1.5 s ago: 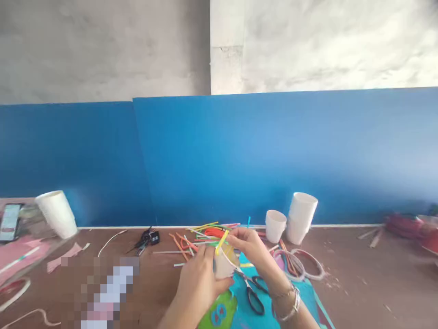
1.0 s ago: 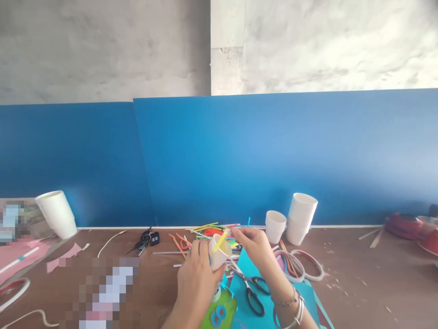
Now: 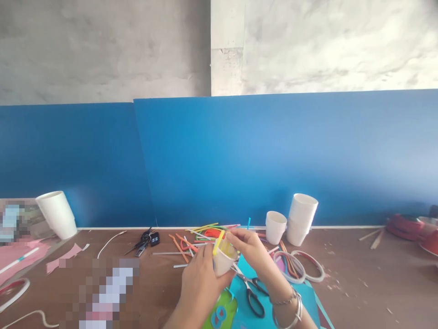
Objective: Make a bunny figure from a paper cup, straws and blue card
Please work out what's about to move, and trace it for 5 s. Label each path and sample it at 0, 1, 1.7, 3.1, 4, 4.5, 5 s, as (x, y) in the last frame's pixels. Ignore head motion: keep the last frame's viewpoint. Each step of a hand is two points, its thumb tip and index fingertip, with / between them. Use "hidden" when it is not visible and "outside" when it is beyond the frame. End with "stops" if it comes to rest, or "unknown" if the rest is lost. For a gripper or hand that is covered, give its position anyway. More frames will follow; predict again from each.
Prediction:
white paper cup with yellow straws: (224, 257) (207, 250) (206, 253) (210, 273) (229, 311) (226, 307) (220, 293)
round blue card bunny face: hidden hidden hidden hidden (213, 265) (217, 243) (230, 233)
left hand: (229, 271)/(216, 247) (210, 249)/(214, 250) (212, 251)/(217, 254) (211, 244)/(211, 253) (223, 286)/(224, 251) (224, 279)/(222, 245) (220, 259)/(215, 258)
right hand: (226, 232)/(225, 242) (216, 245)/(223, 256) (220, 240)/(226, 258) (237, 240)/(238, 249) (217, 265)/(215, 263) (226, 238)/(229, 243) (237, 234)/(233, 231)

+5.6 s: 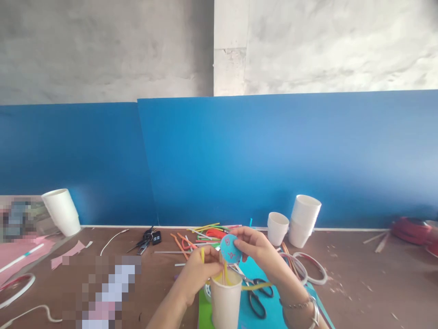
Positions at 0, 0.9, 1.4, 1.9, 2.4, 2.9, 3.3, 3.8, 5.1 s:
white paper cup with yellow straws: (226, 301) (225, 302) (224, 297) (225, 300) (226, 303) (225, 300) (224, 302) (219, 284) (218, 292)
round blue card bunny face: (231, 249) (224, 253) (222, 250) (224, 251) (225, 254) (224, 253) (222, 253) (210, 241) (212, 244)
left hand: (226, 267)/(222, 262) (230, 260)/(226, 256) (229, 257)/(227, 253) (230, 262)/(227, 257) (232, 268)/(230, 260) (233, 264)/(231, 260) (232, 263)/(229, 262) (220, 244)/(220, 247) (223, 250)/(224, 250)
right hand: (231, 239)/(229, 236) (226, 248)/(226, 243) (232, 245)/(229, 250) (231, 257)/(236, 267) (232, 260)/(241, 270) (231, 258)/(239, 270) (230, 260)/(237, 272) (231, 248)/(229, 248) (225, 247)/(221, 253)

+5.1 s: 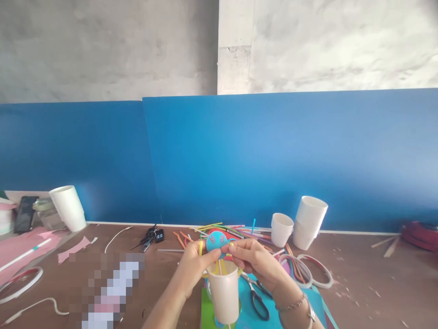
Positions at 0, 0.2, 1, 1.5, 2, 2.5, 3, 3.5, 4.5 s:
white paper cup with yellow straws: hidden hidden (220, 292) (208, 297) (207, 298) (207, 307) (215, 324) stops
round blue card bunny face: (217, 244) (220, 250) (217, 247) (211, 257) (209, 260) (208, 265) stops
small blue card paw with pink center: hidden hidden hidden (225, 312) (224, 311) (232, 288) (240, 267) hidden hidden
thin roll of white tape: (296, 270) (296, 270) (296, 270) (296, 270) (296, 270) (296, 270) (296, 270) (296, 270) (240, 248)
left hand: (227, 250)/(228, 250) (231, 255)/(230, 257) (223, 251)/(222, 256) (215, 266)/(212, 260) (209, 255)/(201, 243) (208, 265)/(204, 253) (208, 253)/(207, 247) (239, 282)/(248, 268) (236, 264)/(241, 243)
right hand: (229, 247)/(225, 253) (228, 259)/(227, 249) (227, 261)/(235, 274) (239, 263)/(237, 274) (232, 315)/(222, 311) (240, 316)/(235, 318) (239, 265)/(238, 256) (238, 275)/(231, 257) (239, 256)/(246, 266)

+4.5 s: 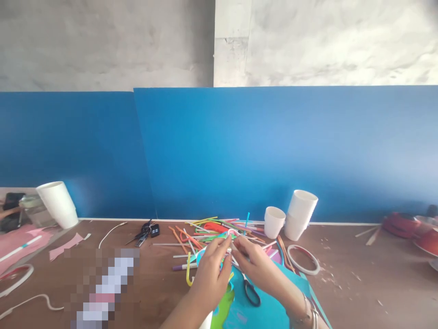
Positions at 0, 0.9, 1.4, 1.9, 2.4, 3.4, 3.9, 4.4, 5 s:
small blue card paw with pink center: hidden hidden hidden (212, 248) (219, 253) (221, 251) (225, 248) (223, 249) hidden
thin roll of white tape: (234, 240) (232, 246) (270, 253) stops
left hand: (230, 255)/(235, 235) (223, 246)/(225, 250) (213, 235)/(225, 236) (205, 230)/(208, 223) (211, 235)/(216, 227) unknown
right hand: (233, 247)/(239, 257) (233, 243)/(233, 253) (242, 238)/(239, 242) (230, 246)/(228, 251) (227, 253)/(224, 259) (226, 252)/(222, 250) (223, 250)/(226, 257) (225, 249)/(228, 258) (230, 245)/(228, 249)

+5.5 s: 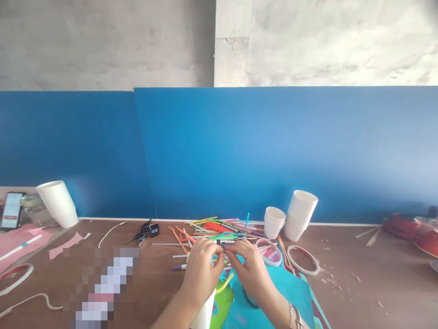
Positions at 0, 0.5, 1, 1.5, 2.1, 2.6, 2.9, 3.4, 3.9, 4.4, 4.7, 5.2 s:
white paper cup with yellow straws: (205, 313) (205, 313) (205, 313) (205, 313) (205, 313) (205, 313) (205, 313) (205, 313) (209, 316) (212, 317) stops
small blue card paw with pink center: hidden hidden hidden hidden (223, 247) (223, 249) (227, 254) (229, 245) (233, 267) (228, 260) stops
left hand: (218, 252)/(222, 260) (218, 253)/(223, 261) (218, 254)/(223, 261) (218, 255)/(223, 262) (221, 246)/(221, 254) (220, 246)/(221, 253) (226, 249)/(224, 256) (224, 245)/(225, 250) (226, 281)/(226, 281) (222, 270)/(225, 275) stops
right hand: (226, 250)/(221, 255) (227, 251)/(221, 257) (228, 251)/(221, 257) (230, 254)/(223, 260) (244, 246)/(243, 252) (230, 252)/(228, 255) (227, 254)/(232, 256) (232, 242)/(234, 250) (235, 266)/(237, 266) (234, 260)/(229, 259) (235, 260)/(227, 262) (232, 259)/(224, 257)

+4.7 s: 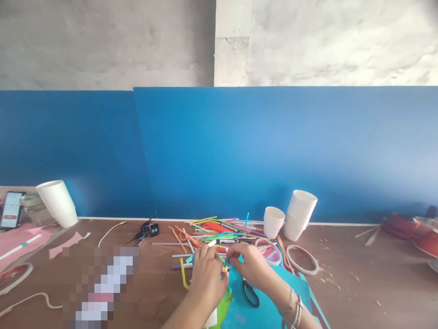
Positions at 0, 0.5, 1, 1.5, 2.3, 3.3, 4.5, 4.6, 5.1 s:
white paper cup with yellow straws: (211, 316) (213, 317) (214, 317) (212, 314) (213, 313) (208, 310) (205, 305) stops
thin roll of white tape: (268, 251) (268, 251) (268, 251) (268, 251) (268, 251) hidden (233, 241) (233, 241) (241, 235)
left hand: (223, 271)/(225, 275) (225, 271)/(225, 276) (225, 270)/(225, 276) (223, 267)/(223, 273) (226, 270)/(226, 275) (229, 273)/(226, 277) (223, 246)/(224, 251) (222, 246)/(223, 253) (214, 236)/(215, 241)
right hand: (234, 259)/(226, 261) (232, 258)/(224, 256) (233, 261)/(223, 254) (231, 261)/(223, 247) (231, 266)/(234, 270) unknown

